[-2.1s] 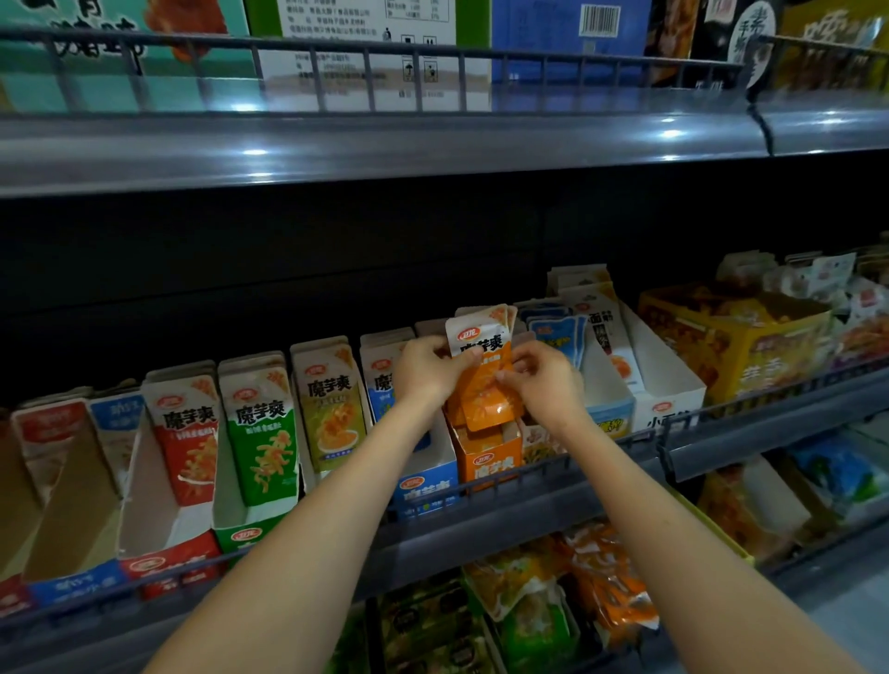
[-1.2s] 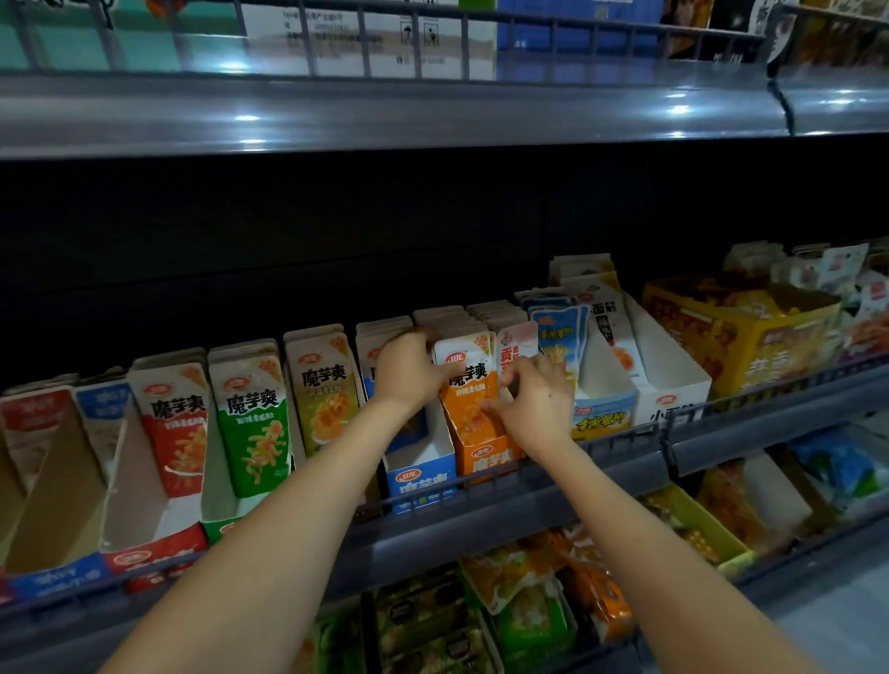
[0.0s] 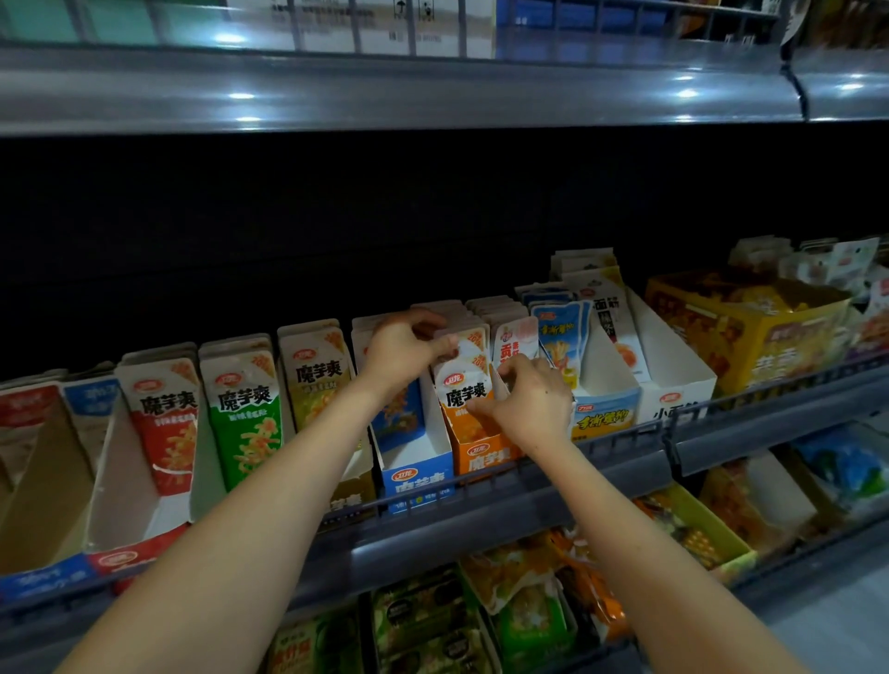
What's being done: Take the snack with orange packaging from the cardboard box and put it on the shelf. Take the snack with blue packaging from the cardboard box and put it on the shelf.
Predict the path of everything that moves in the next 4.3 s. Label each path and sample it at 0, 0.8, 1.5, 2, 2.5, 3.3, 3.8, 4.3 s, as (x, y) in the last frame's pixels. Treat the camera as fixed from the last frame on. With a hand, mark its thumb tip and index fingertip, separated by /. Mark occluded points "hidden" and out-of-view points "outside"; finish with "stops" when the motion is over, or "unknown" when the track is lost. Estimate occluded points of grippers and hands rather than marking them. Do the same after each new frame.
orange snack packet: hidden hidden outside outside outside (509, 439) (474, 379) (468, 399)
left hand: (456, 336)/(445, 317) (441, 350)/(431, 321) outside outside outside (464, 407)/(461, 395) (448, 357)/(444, 355) (441, 380)/(424, 357)
right hand: (467, 395)/(504, 370) (479, 396)/(513, 369) outside outside outside (534, 455)/(545, 447) (480, 392)/(504, 379) (491, 412)/(513, 393)

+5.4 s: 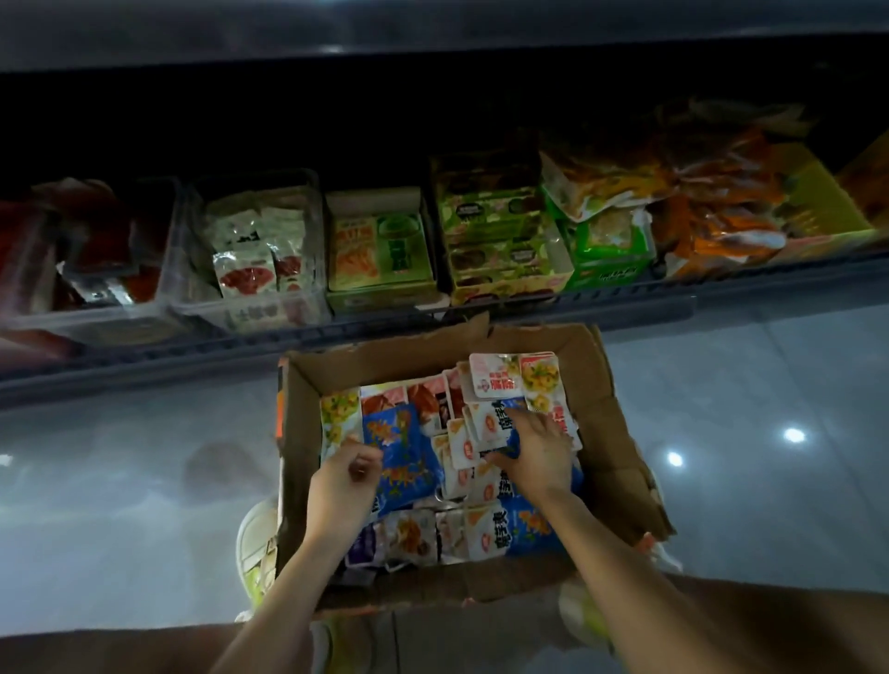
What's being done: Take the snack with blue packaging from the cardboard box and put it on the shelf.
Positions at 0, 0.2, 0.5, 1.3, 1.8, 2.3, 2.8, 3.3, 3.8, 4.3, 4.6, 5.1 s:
bunch of blue snack packets: (500, 424) (500, 424) (498, 426) (500, 404) (458, 418) (454, 445) (376, 442) (381, 449) (448, 386) outside outside outside
bunch of blue snack packets: hidden hidden hidden hidden hidden hidden (482, 455) (512, 433) (661, 376) outside outside outside
left hand: (376, 461)/(385, 455) (377, 458)/(385, 451) (385, 460)/(395, 452) (541, 446)/(493, 371) (462, 405)/(470, 399) (448, 422)/(443, 411) (370, 429)/(363, 417) (375, 433)/(365, 421) (431, 351)/(426, 333) outside outside outside
right hand: (486, 451)/(505, 406) (469, 464)/(491, 408) (478, 470)/(487, 433) (514, 372)/(503, 382) (482, 407)/(504, 368) (469, 435)/(481, 410) (491, 447)/(496, 412) (514, 443)/(529, 440) (649, 359)/(676, 324) outside outside outside

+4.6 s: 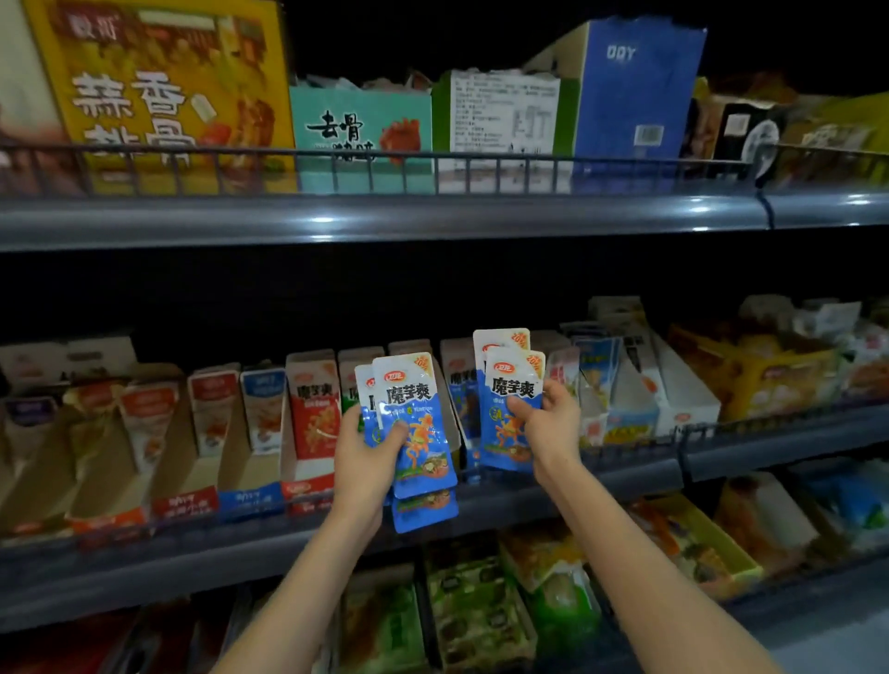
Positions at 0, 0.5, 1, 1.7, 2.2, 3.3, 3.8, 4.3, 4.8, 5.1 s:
bunch of blue snack packets: (413, 436) (417, 380) (402, 387) (409, 389) (414, 388) (482, 361) (474, 376) (476, 397) stops
bunch of blue snack packets: (508, 402) (475, 380) (468, 393) (474, 391) (470, 390) hidden hidden hidden hidden hidden
left hand: (405, 420)/(389, 406) (408, 364)/(380, 345) (393, 375)/(380, 364) (403, 375)/(389, 365) (408, 373)/(390, 361) (478, 353)/(465, 353) (469, 372)/(459, 366) (467, 367)/(455, 345) (467, 362)/(459, 350) (462, 372)/(450, 339)
right hand: (511, 397)/(518, 386) (472, 373)/(480, 372) (464, 397)/(482, 387) (474, 380)/(486, 386) (485, 373)/(490, 363) (494, 375)/(498, 365) (491, 378)/(497, 369) (485, 397)/(498, 367) (476, 396)/(504, 369) (476, 396)/(507, 375)

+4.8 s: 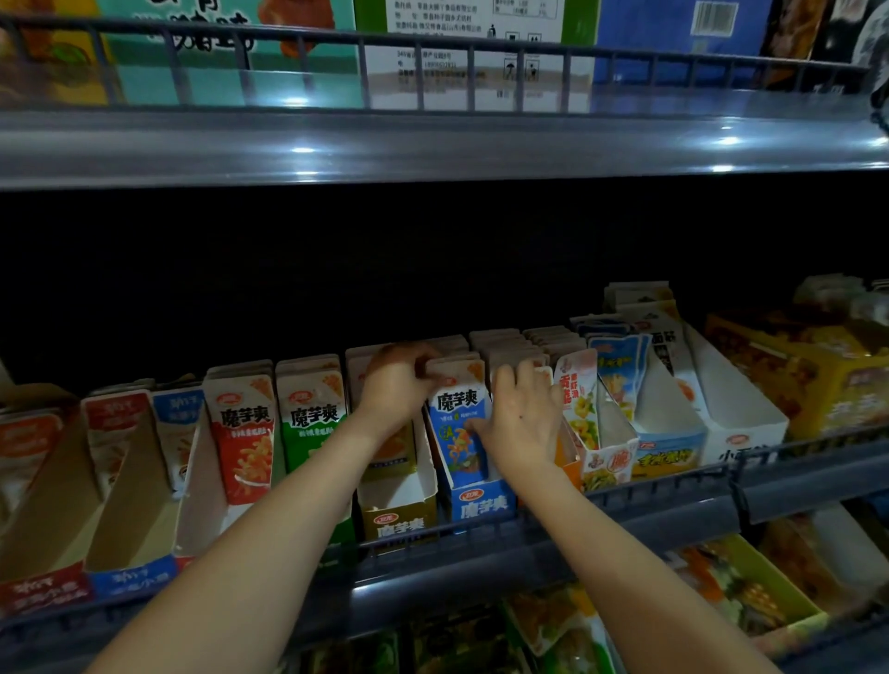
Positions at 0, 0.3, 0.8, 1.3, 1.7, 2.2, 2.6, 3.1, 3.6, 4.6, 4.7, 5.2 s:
bunch of blue snack packets: hidden hidden hidden outside outside outside outside outside outside outside outside (494, 409)
bunch of blue snack packets: hidden hidden hidden outside outside outside outside outside outside outside outside (501, 407)
left hand: (450, 374)/(439, 357) (442, 388)/(427, 344) (436, 425)/(421, 383) outside outside outside outside outside outside outside outside (471, 414)/(461, 373)
right hand: (463, 418)/(499, 382) (463, 418)/(503, 389) (499, 472)/(545, 429) outside outside outside outside outside outside outside outside (510, 412)/(508, 392)

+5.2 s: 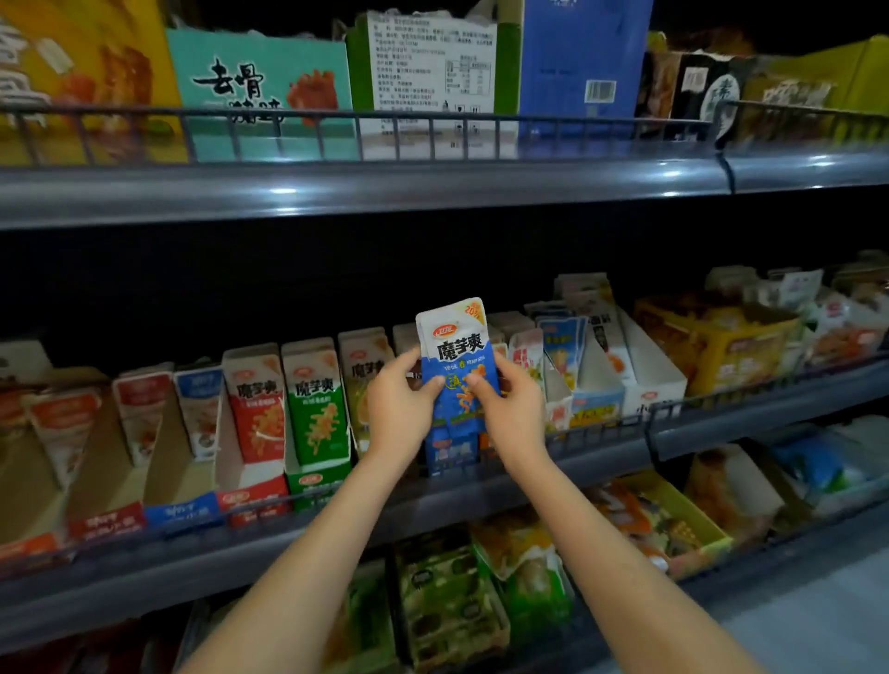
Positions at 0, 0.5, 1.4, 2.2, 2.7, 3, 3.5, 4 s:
bunch of blue snack packets: (456, 368) (417, 350) (426, 365) (433, 385) hidden hidden hidden hidden
bunch of blue snack packets: (460, 366) (424, 348) (428, 363) (434, 386) stops
left hand: (439, 374)/(432, 345) (411, 360)/(402, 341) (410, 362)/(401, 346) (419, 361)/(408, 343) (406, 371)/(389, 345) (393, 438)/(395, 426) outside outside
right hand: (469, 372)/(467, 358) (437, 352)/(446, 337) (441, 362)/(446, 363) (438, 399)/(464, 384) (445, 401)/(476, 388) (483, 465)/(498, 457) outside outside

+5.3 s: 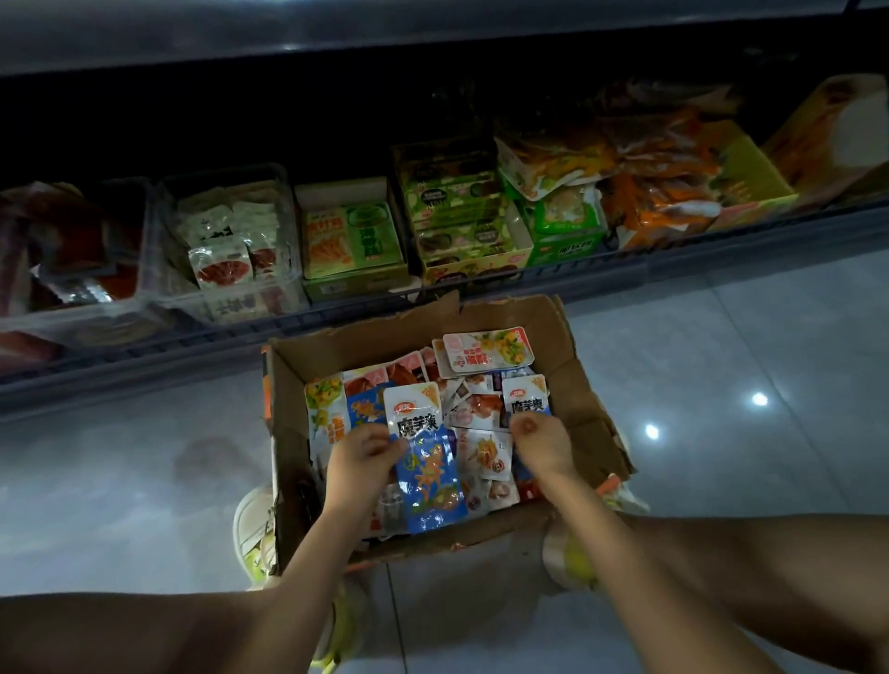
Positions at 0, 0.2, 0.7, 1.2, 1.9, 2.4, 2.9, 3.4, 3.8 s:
blue snack packet: (424, 456) (397, 451) (380, 444) (400, 484) (396, 380) outside outside outside hidden
blue snack packet: (528, 414) (527, 414) (522, 402) (394, 435) (385, 345) outside outside outside outside
left hand: (409, 442)/(400, 439) (380, 434)/(379, 435) (359, 423)/(362, 413) (393, 436)/(383, 426) (383, 347)/(374, 327) outside outside outside outside
right hand: (513, 420)/(505, 437) (515, 415)/(534, 414) (527, 378)/(527, 387) (429, 397)/(425, 412) (401, 345)/(400, 340) outside outside outside outside

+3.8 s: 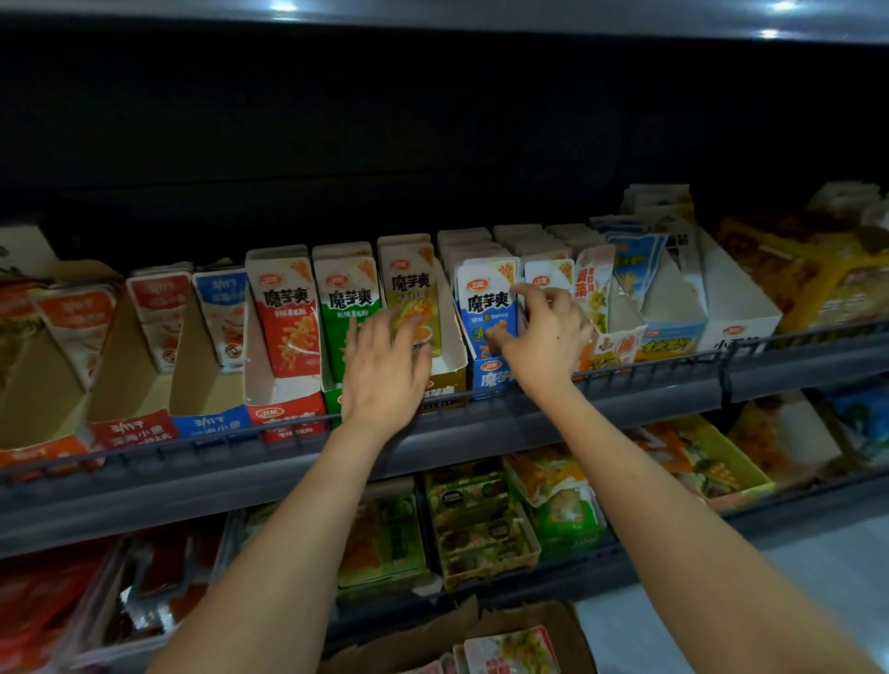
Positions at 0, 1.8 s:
left hand: (424, 345)/(411, 323) outside

